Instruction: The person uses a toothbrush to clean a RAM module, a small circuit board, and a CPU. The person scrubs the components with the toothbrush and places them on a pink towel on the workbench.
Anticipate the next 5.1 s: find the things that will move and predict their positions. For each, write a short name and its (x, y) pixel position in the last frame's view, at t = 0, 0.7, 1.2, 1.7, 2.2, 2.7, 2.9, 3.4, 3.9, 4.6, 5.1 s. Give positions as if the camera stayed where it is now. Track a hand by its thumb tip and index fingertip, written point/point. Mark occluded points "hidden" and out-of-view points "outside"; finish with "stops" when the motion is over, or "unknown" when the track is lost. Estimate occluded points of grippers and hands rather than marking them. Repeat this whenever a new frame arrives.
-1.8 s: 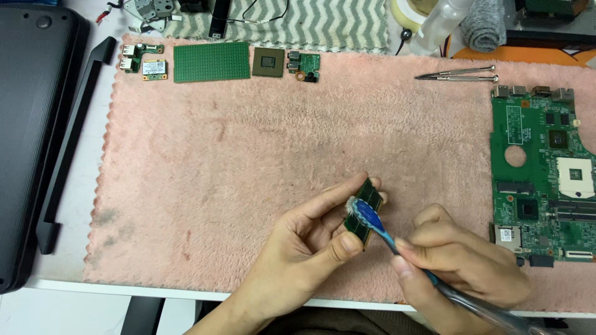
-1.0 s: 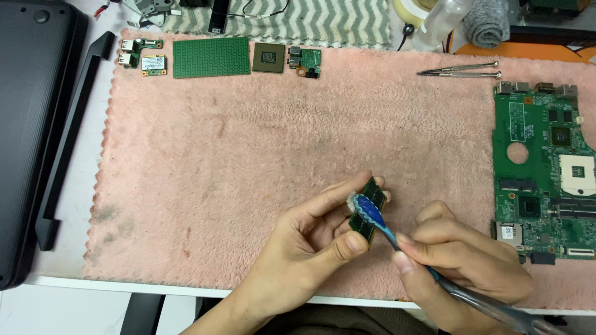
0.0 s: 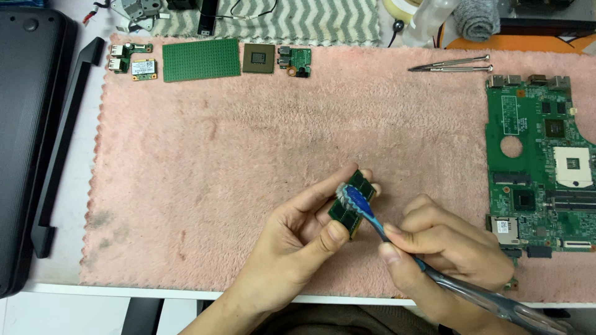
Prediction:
blue and grey toothbrush: (436, 275) (442, 274) (438, 271) (437, 273) (435, 278) (438, 286) (441, 286) (436, 278) (442, 285) (439, 276) (449, 287)
green RAM module: (352, 202) (346, 197) (347, 200) (353, 204) (356, 205) (360, 207) (358, 204) (361, 210) (362, 208) (364, 215) (352, 203)
left hand: (345, 232)/(355, 170) (337, 223)/(351, 165) (336, 225)/(353, 168) (342, 233)/(357, 170) (350, 234)/(357, 172) (358, 240)/(359, 175) (354, 236)/(356, 171) (360, 245)/(361, 176) (360, 243)/(360, 174) (362, 252)/(364, 180) (355, 243)/(346, 166)
right hand: (382, 248)/(379, 240) (390, 243)/(392, 243) (387, 234)/(387, 236) (388, 243)/(385, 237) (386, 253)/(387, 245) (386, 264)/(387, 257) (388, 258)/(390, 254) (385, 253)/(388, 246) (390, 261)/(394, 255) (388, 250)/(388, 244) (397, 264)/(405, 264)

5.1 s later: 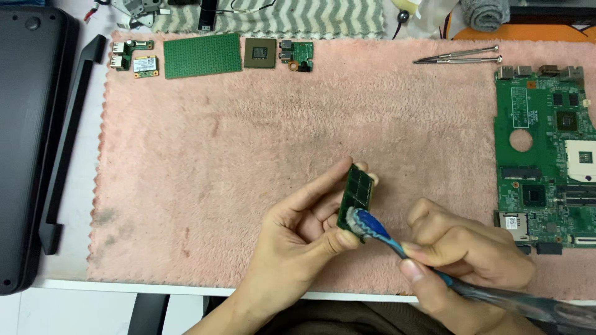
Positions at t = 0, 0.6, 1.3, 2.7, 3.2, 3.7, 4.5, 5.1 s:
blue and grey toothbrush: (454, 286) (438, 274) (475, 281) (469, 262) (457, 270) (472, 294) (455, 271) (448, 272)
green RAM module: (356, 200) (340, 197) (289, 175) (432, 102) stops
small green circuit board with audio jacks: (297, 55) (297, 55) (297, 55) (297, 55) (291, 54) (293, 122) (342, 216) (338, 219)
left hand: (358, 241)/(349, 162) (341, 233)/(333, 156) (296, 185)/(267, 115) (337, 82)/(355, 48) (279, 66)/(282, 40) (280, 135)/(285, 94) (356, 234)/(345, 169) (354, 236)/(338, 159)
right hand: (401, 262)/(410, 262) (388, 242)/(399, 254) (437, 240)/(437, 250) (437, 233)/(434, 248) (426, 235)/(430, 244) (425, 248)/(432, 243) (402, 235)/(393, 192) (397, 237)/(389, 202)

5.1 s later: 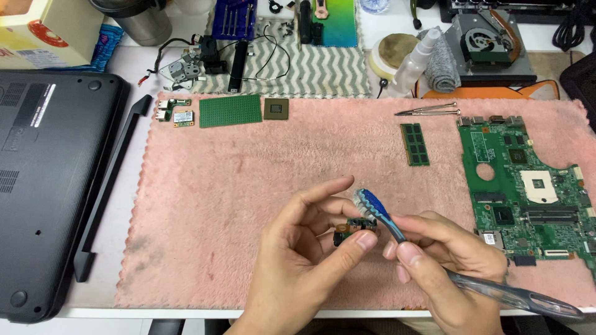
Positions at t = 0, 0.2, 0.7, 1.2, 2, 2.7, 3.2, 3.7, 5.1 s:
blue and grey toothbrush: (445, 273) (444, 272) (439, 269) (449, 272) (451, 279) (447, 274) (445, 273) (445, 274) (458, 273)
left hand: (369, 241)/(352, 182) (365, 237)/(348, 179) (361, 233)/(341, 178) (365, 241)/(351, 194) (361, 238)/(350, 196) (373, 252)/(359, 204) (374, 253)/(361, 207) (371, 252)/(360, 210) (368, 240)/(350, 185)
right hand: (401, 247)/(391, 219) (400, 248)/(391, 219) (397, 244)/(385, 216) (397, 246)/(386, 225) (400, 258)/(389, 236) (403, 255)/(393, 229) (400, 255)/(389, 226) (400, 255)/(388, 226) (402, 244)/(398, 223)

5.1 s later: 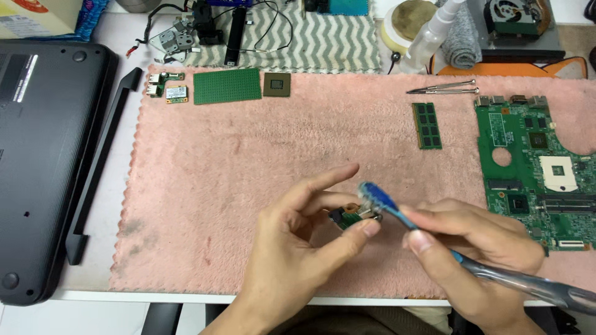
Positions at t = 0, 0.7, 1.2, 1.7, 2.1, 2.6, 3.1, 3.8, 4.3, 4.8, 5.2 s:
blue and grey toothbrush: (469, 264) (426, 277) (445, 252) (439, 254) (432, 256) (420, 265) (449, 246) (451, 250) (455, 247) (458, 253) (431, 269)
small green circuit board with audio jacks: (354, 217) (344, 220) (343, 204) (355, 209) (349, 211) (346, 215) (334, 229) (339, 245) (341, 241) (356, 201) (344, 188)
left hand: (374, 227)/(356, 168) (364, 225)/(345, 177) (363, 213)/(344, 166) (353, 214)/(360, 186) (349, 214)/(350, 180) (347, 214)/(342, 177) (336, 222)/(352, 192) (337, 244)/(357, 207) (338, 244)/(353, 179) (346, 221)/(360, 182) (343, 205)/(349, 173)
right hand: (409, 231)/(406, 209) (385, 240)/(377, 224) (406, 205)/(403, 190) (395, 218)/(383, 198) (392, 217)/(383, 202) (381, 234)/(369, 218) (393, 238)/(381, 222) (391, 243)/(378, 234) (398, 248)/(379, 238) (407, 223)/(395, 201) (395, 220)/(387, 217)

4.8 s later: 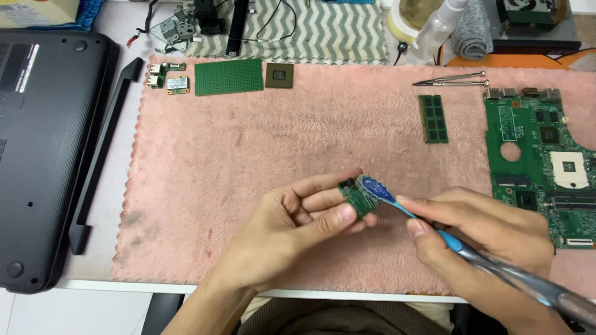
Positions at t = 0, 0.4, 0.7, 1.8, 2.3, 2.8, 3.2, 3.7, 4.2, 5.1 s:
blue and grey toothbrush: (462, 250) (433, 266) (439, 257) (459, 266) (473, 260) (485, 266) (454, 265) (469, 264) (453, 268) (464, 274)
small green circuit board with audio jacks: (359, 195) (346, 182) (355, 187) (360, 189) (360, 190) (367, 197) (377, 203) (363, 191) (364, 191) (351, 186)
left hand: (347, 216)/(362, 177) (345, 200)/(351, 167) (352, 204)/(360, 178) (362, 217)/(356, 162) (360, 214)/(363, 167) (365, 220)/(371, 173) (379, 228)/(378, 186) (363, 216)/(359, 166) (351, 206)/(362, 164) (350, 216)/(348, 160)
right hand: (410, 219)/(398, 197) (398, 216)/(390, 212) (403, 213)/(397, 204) (412, 223)/(412, 207) (415, 227)/(407, 213) (413, 245)/(399, 229) (399, 225)/(388, 210) (407, 227)/(397, 214) (395, 231)/(383, 209) (410, 230)/(400, 217)

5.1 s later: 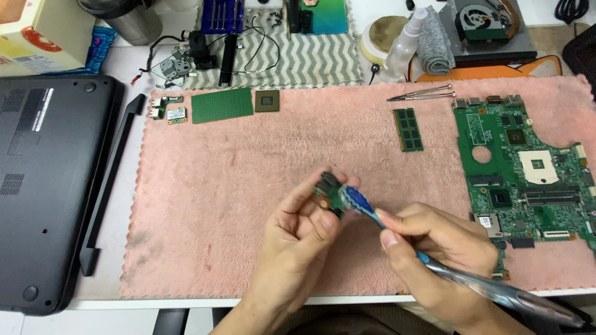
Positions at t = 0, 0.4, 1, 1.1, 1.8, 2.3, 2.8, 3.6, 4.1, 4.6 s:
blue and grey toothbrush: (437, 266) (482, 261) (474, 245) (456, 244) (446, 228) (448, 224) (460, 219) (461, 223) (437, 239) (513, 206)
small green circuit board with audio jacks: (332, 194) (325, 198) (323, 203) (326, 211) (352, 240) (355, 236) (351, 231) (351, 235) (351, 236) (343, 224)
left hand: (330, 220)/(328, 171) (295, 212)/(340, 176) (325, 226)/(311, 158) (330, 234)/(317, 159) (361, 263)/(326, 157) (367, 256)/(332, 190) (362, 250)/(323, 161) (359, 258)/(323, 165) (357, 263)/(326, 177) (345, 252)/(323, 180)
right hand: (387, 230)/(378, 219) (441, 223)/(435, 216) (418, 226)/(418, 209) (397, 232)/(396, 216) (377, 229)/(378, 230) (379, 229)/(378, 225) (392, 223)/(395, 221) (396, 228)/(397, 221) (372, 250)/(373, 244) (442, 198)/(446, 199)

